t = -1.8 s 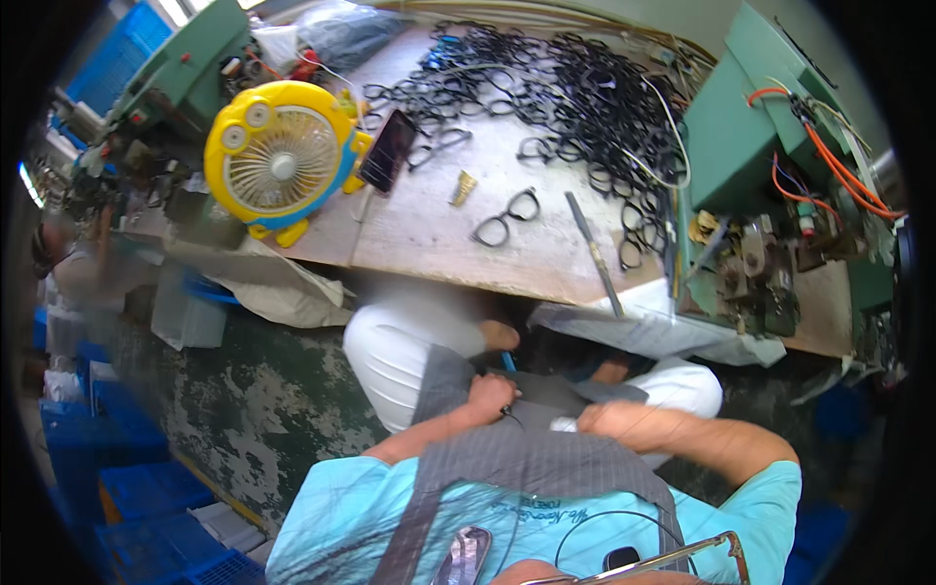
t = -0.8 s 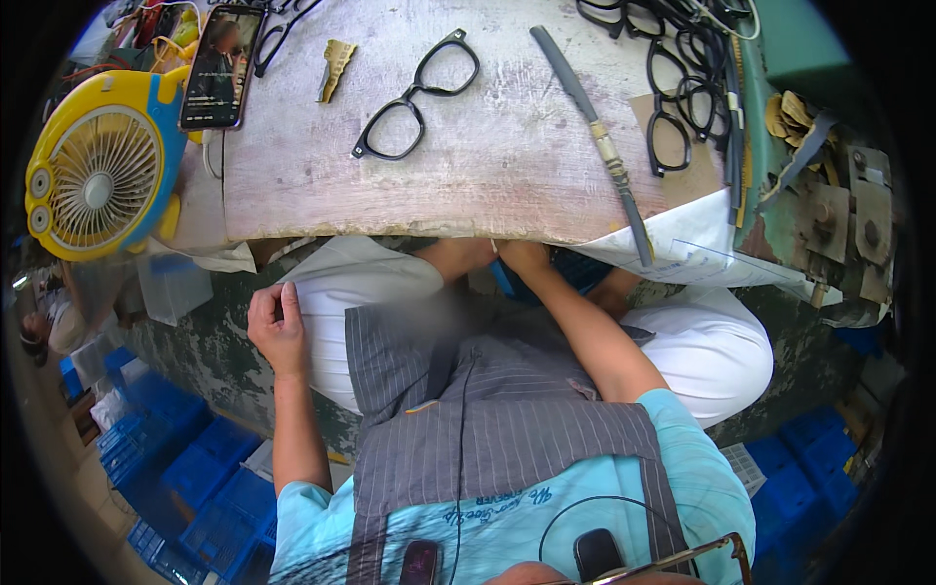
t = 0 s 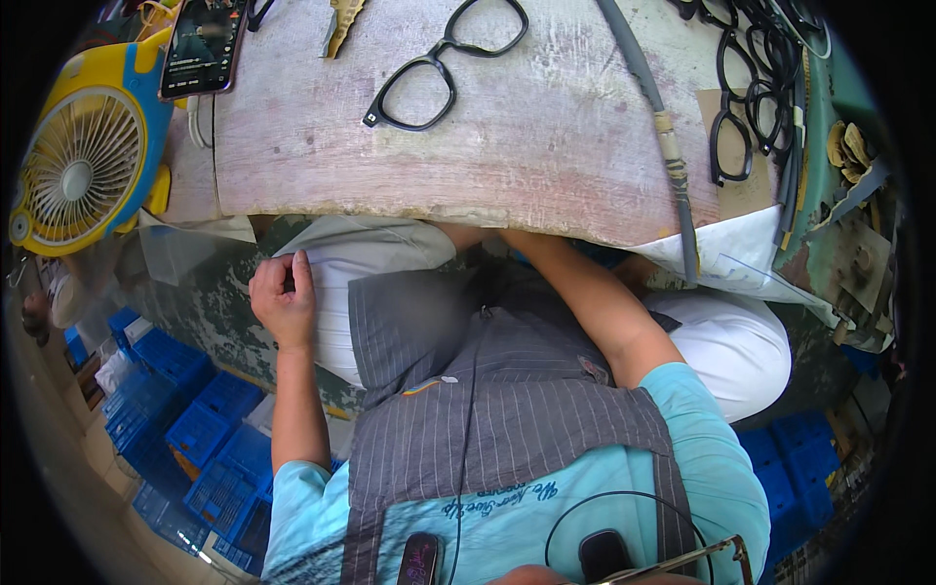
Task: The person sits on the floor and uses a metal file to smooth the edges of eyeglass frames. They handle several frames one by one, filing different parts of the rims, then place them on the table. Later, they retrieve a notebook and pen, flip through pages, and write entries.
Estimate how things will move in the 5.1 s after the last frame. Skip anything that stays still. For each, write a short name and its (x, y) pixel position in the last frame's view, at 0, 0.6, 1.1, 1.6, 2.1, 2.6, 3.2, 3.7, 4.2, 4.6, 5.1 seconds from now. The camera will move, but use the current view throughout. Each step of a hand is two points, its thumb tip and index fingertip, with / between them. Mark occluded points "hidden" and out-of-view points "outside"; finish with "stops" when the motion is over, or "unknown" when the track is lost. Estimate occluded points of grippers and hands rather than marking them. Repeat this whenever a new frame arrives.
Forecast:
crumpled white tissue: hidden (538, 208) (551, 226) (512, 230) (503, 234) (523, 241) (505, 240) (520, 236) (510, 237) (501, 237) (537, 230)
left hand: (301, 252)/(298, 265) (259, 227)/(262, 219) (278, 116)/(275, 118) (262, 128)/(268, 128) (271, 125)/(273, 128) unknown
right hand: (501, 193)/(503, 177) (537, 206)/(532, 195) (554, 230)/(553, 214) (511, 224)/(516, 206) (502, 241)/(502, 235) (521, 243)/(520, 230) (506, 246)/(504, 230) (521, 225)/(531, 205) (498, 230)/(510, 210) (497, 242)/(501, 230) (537, 199)/(553, 185)

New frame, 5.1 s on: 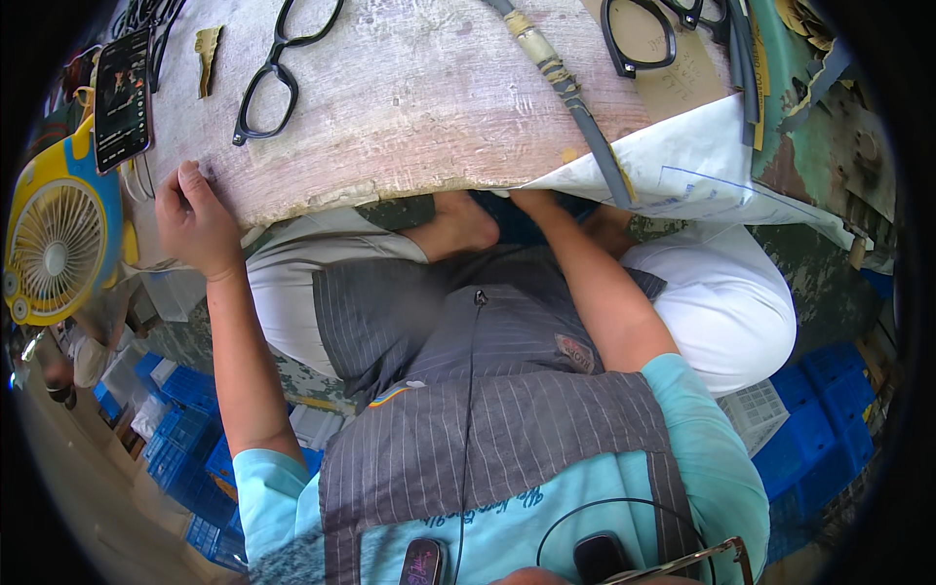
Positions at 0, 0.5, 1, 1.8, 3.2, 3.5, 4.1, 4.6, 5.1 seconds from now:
crumpled white tissue: (500, 193) (468, 210) (489, 200) (513, 216) (506, 218) (503, 220) (496, 220) stops
left hand: (188, 164)/(192, 166) (185, 167)/(190, 168) (187, 157)/(190, 162) (186, 156)/(188, 159) (480, 230)/(442, 182) (480, 221)/(440, 190) (480, 223)/(443, 189) (484, 223)/(433, 179) (482, 223)/(440, 186)
right hand: (492, 161)/(508, 143) (463, 217)/(467, 206) (487, 209)/(492, 198) (493, 216)/(501, 209) (487, 221)/(494, 212) stops

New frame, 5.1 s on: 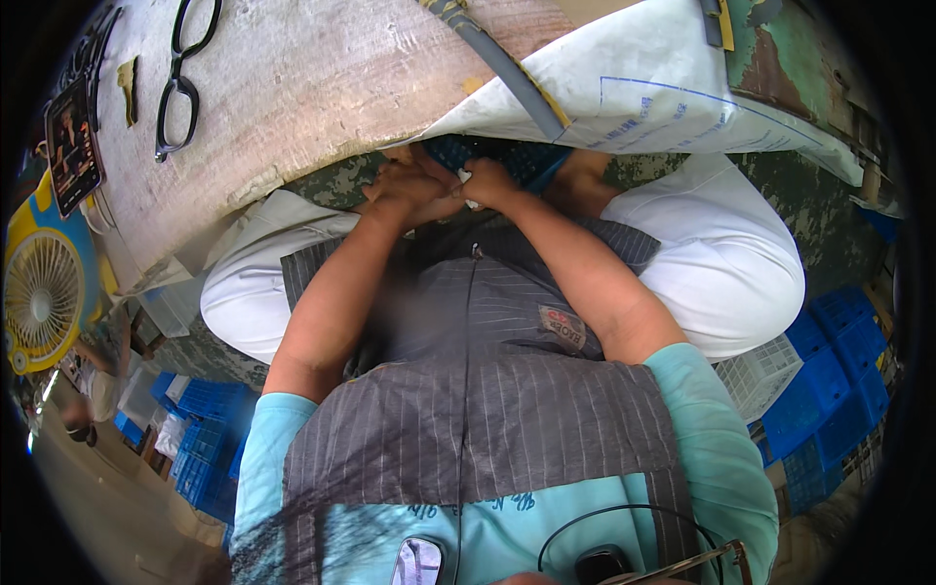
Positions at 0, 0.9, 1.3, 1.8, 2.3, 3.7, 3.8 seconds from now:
crumpled white tissue: (468, 186) (465, 185) (462, 185) (469, 185) (470, 183) (466, 167) (459, 173)
left hand: (451, 191)/(404, 159) (449, 197)/(399, 155) (451, 193)/(405, 155) (451, 189)/(408, 162) (446, 193)/(409, 169) (437, 199)/(424, 187) (435, 194)/(426, 180)

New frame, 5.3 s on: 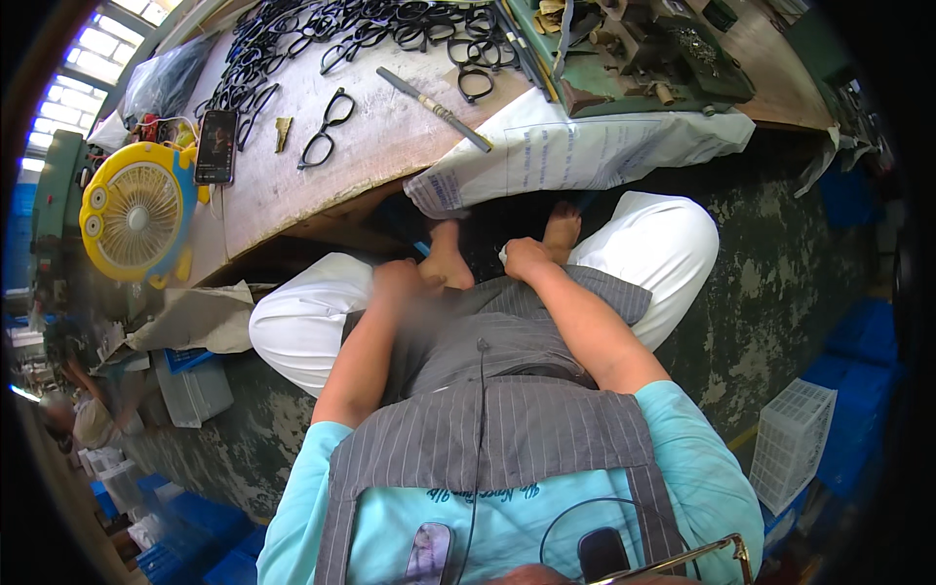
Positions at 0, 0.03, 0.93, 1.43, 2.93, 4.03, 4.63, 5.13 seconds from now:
crumpled white tissue: (505, 254) (507, 251) (479, 239) (537, 329) hidden hidden hidden hidden
black eyeglass frame: (326, 127) (326, 127) (326, 127) (326, 127) (326, 131) (461, 182) (465, 176) (471, 173)
metal file with taped handle: (433, 107) (433, 107) (433, 107) (433, 107) (430, 112) (479, 148) (462, 171) (465, 172)
left hand: (444, 281)/(410, 272) (447, 281)/(413, 271) (491, 308)/(488, 295) (486, 274)/(478, 275) (331, 145)/(320, 146) (461, 189)/(474, 190) (461, 180)/(466, 182) (463, 177)/(466, 180)
right hand: (513, 267)/(512, 260) (517, 263)/(516, 257) (487, 246)/(477, 233) (557, 343)/(540, 326) (479, 145)/(468, 119) (514, 195)/(504, 155) (508, 225)/(487, 176) (516, 227)/(489, 177)

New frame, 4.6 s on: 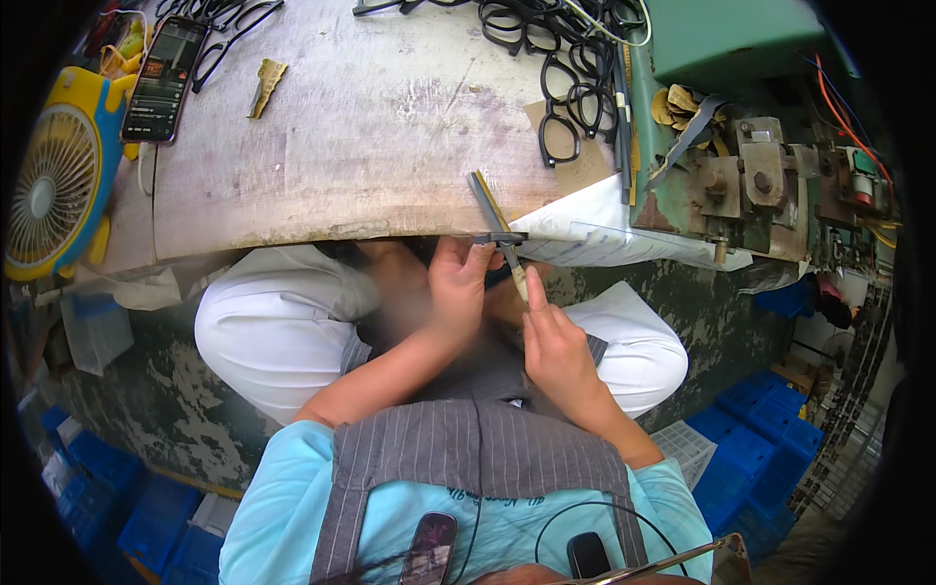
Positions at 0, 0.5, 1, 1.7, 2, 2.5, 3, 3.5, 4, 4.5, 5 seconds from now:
black eyeglass frame: (494, 238) (500, 234) (500, 234) (504, 235) (502, 234) (491, 248) (517, 320) (463, 233) (463, 235) (480, 236) (499, 231)
metal file with taped handle: (509, 254) (511, 253) (504, 234) (511, 249) (511, 249) (534, 231) (553, 278) (551, 241) (549, 238) (545, 273) (542, 302)
left hand: (486, 238)/(485, 233) (489, 233)/(483, 227) (489, 233)/(485, 225) (492, 233)/(484, 225) (493, 232)/(484, 226) (488, 259)/(496, 275) (491, 296)/(507, 291) (458, 243)/(474, 248) (466, 239)/(481, 251) (481, 237)/(490, 250) (491, 239)/(498, 241)
right hand: (525, 317)/(530, 265) (531, 319)/(529, 263) (524, 308)/(523, 254) (525, 302)/(528, 248) (526, 304)/(528, 250) (522, 280)/(531, 267) (560, 328)/(560, 349) (567, 268)/(545, 275) (566, 267)/(544, 248) (552, 316)/(557, 266) (551, 352)/(550, 303)

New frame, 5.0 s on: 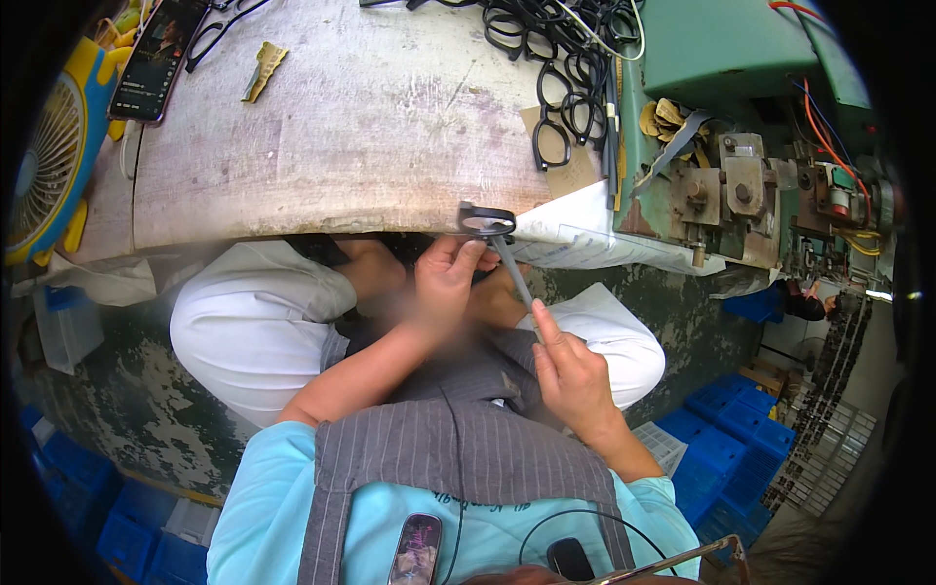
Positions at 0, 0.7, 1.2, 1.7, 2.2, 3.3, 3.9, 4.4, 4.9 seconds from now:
black eyeglass frame: (486, 231) (501, 230) (501, 229) stops
metal file with taped handle: (529, 301) (527, 303) (519, 270) (521, 299) (519, 270) (518, 278) (516, 291) (517, 255) (511, 273)
right hand: (537, 351)/(538, 302) (530, 345)/(529, 295) (526, 332)/(528, 280) (521, 332)/(521, 281) (524, 329)/(525, 278) (525, 337)/(521, 282) (520, 327)/(518, 275) stops

